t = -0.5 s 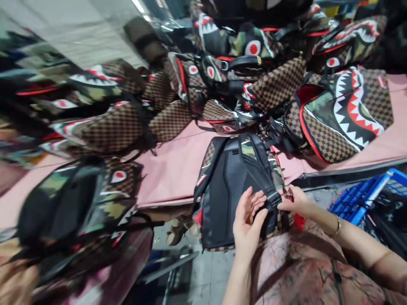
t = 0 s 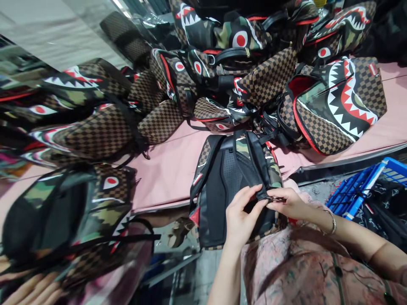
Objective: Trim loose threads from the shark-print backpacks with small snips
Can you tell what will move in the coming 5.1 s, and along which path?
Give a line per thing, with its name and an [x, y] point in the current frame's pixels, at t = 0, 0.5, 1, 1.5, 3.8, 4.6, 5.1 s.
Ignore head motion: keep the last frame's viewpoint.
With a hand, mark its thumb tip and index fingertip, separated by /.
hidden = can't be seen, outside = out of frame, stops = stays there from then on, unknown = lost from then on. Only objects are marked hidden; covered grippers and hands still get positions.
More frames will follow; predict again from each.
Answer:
small thread snips: [277, 200] [280, 186] [267, 187] [278, 184] hidden [276, 182] [278, 186]
left hand: [264, 202]/[261, 189] [249, 194]/[248, 198] [253, 193]/[253, 198] [270, 199]/[259, 187] unknown
right hand: [267, 205]/[264, 203] [276, 192]/[270, 185] [271, 186]/[271, 187] [284, 185]/[281, 182] [273, 199]/[267, 189] [279, 185]/[274, 180] [278, 188]/[276, 186]

